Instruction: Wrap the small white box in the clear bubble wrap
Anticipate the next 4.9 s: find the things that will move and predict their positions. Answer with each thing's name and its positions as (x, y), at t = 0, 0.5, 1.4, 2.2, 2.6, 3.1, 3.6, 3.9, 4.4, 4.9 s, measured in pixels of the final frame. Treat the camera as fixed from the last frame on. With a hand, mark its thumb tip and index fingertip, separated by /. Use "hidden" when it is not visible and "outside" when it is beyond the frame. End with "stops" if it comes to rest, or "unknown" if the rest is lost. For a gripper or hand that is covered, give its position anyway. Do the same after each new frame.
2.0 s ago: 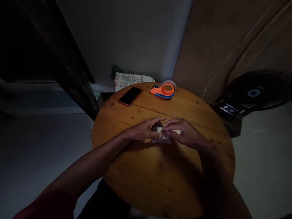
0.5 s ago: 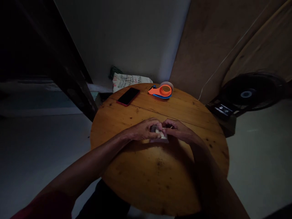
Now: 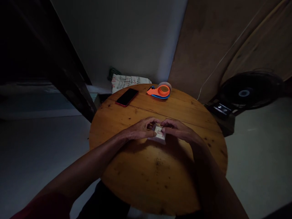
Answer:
clear bubble wrap sheet: (158, 135) (157, 135) (157, 135) (158, 135) (158, 135) (160, 131) (162, 128) stops
left hand: (157, 135)/(162, 125) (156, 135)/(163, 123) (155, 133)/(160, 121) (156, 134)/(163, 123) (157, 134)/(161, 120) (157, 137)/(158, 113) unknown
right hand: (162, 130)/(161, 128) (158, 130)/(158, 128) (162, 132)/(162, 128) (164, 128)/(161, 124) (164, 124)/(162, 127) (166, 117)/(164, 120) (172, 114)/(169, 115) (168, 125)/(165, 113) (167, 121)/(164, 116) (171, 115)/(170, 110)

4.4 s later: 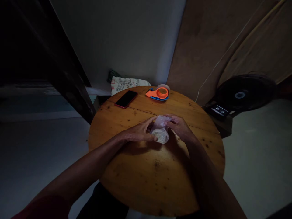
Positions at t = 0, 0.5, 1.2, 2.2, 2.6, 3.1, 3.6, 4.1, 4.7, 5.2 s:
clear bubble wrap sheet: (161, 130) (161, 130) (158, 130) (160, 129) (162, 130) (157, 129) (158, 129) (159, 129) (154, 136) (152, 135)
left hand: (158, 140)/(162, 117) (158, 132)/(161, 119) (160, 127)/(159, 126) (148, 117)/(147, 111) (158, 134)/(165, 127) (140, 128)/(142, 129) (148, 132)/(153, 127) (149, 135)/(152, 137) (150, 184)/(156, 184) unknown
right hand: (165, 123)/(162, 118) (169, 116)/(168, 112) (157, 130)/(161, 126) (174, 125)/(173, 118) (171, 125)/(172, 118) (175, 128)/(177, 120) (174, 125)/(172, 124) (173, 122)/(174, 121) (174, 125)/(171, 122) (173, 125)/(171, 125)

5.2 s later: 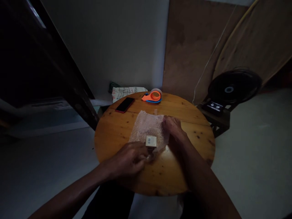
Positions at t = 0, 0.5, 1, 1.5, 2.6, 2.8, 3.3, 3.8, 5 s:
small white box: (151, 143) (152, 143) (153, 142) (151, 142) (182, 132) stops
clear bubble wrap sheet: (149, 133) (148, 134) (149, 132) (142, 133) (142, 132) (145, 132) (149, 136) stops
right hand: (165, 122)/(164, 122) (165, 122)/(164, 122) (164, 127)/(162, 125) (152, 149)/(151, 139) (138, 131)/(141, 129) (153, 131)/(154, 129) (159, 140)/(161, 132) (154, 140)/(158, 135) (155, 140)/(159, 136)

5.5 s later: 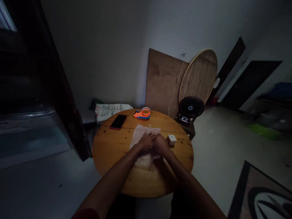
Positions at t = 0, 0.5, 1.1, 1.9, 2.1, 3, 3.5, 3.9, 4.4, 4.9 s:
right hand: (155, 139)/(153, 139) (153, 134)/(152, 133) (151, 138)/(155, 133) stops

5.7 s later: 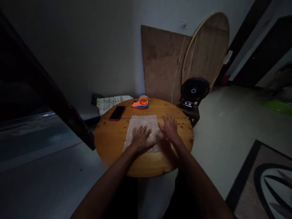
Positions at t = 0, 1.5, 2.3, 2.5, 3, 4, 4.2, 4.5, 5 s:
clear bubble wrap sheet: (143, 133) (143, 133) (143, 133) (143, 133) (143, 133) (143, 133) (142, 135) (142, 134) (145, 127)
left hand: (155, 143)/(151, 130) (141, 137)/(143, 125) unknown
right hand: (160, 124)/(162, 118) (149, 128)/(148, 122) (147, 132)/(146, 125) (146, 136)/(145, 129) (147, 135)/(145, 128) (147, 135)/(145, 127) (147, 135)/(145, 126) (147, 132)/(145, 125) (155, 123)/(151, 121)

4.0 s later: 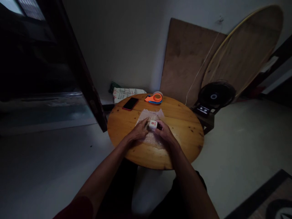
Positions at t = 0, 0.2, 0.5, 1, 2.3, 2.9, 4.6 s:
clear bubble wrap sheet: (151, 129) (150, 129) (150, 128) (155, 122) (152, 124) (149, 123) (152, 122)
left hand: (146, 131)/(150, 118) (145, 137)/(150, 130) (145, 141)/(147, 140) (151, 122)/(150, 122) (149, 126)/(149, 126) (146, 126)/(146, 125) unknown
right hand: (155, 130)/(154, 122) (155, 130)/(155, 121) (156, 127)/(155, 120) (166, 120)/(162, 117) (159, 125)/(158, 123) (154, 128)/(151, 127) (154, 128)/(151, 126)

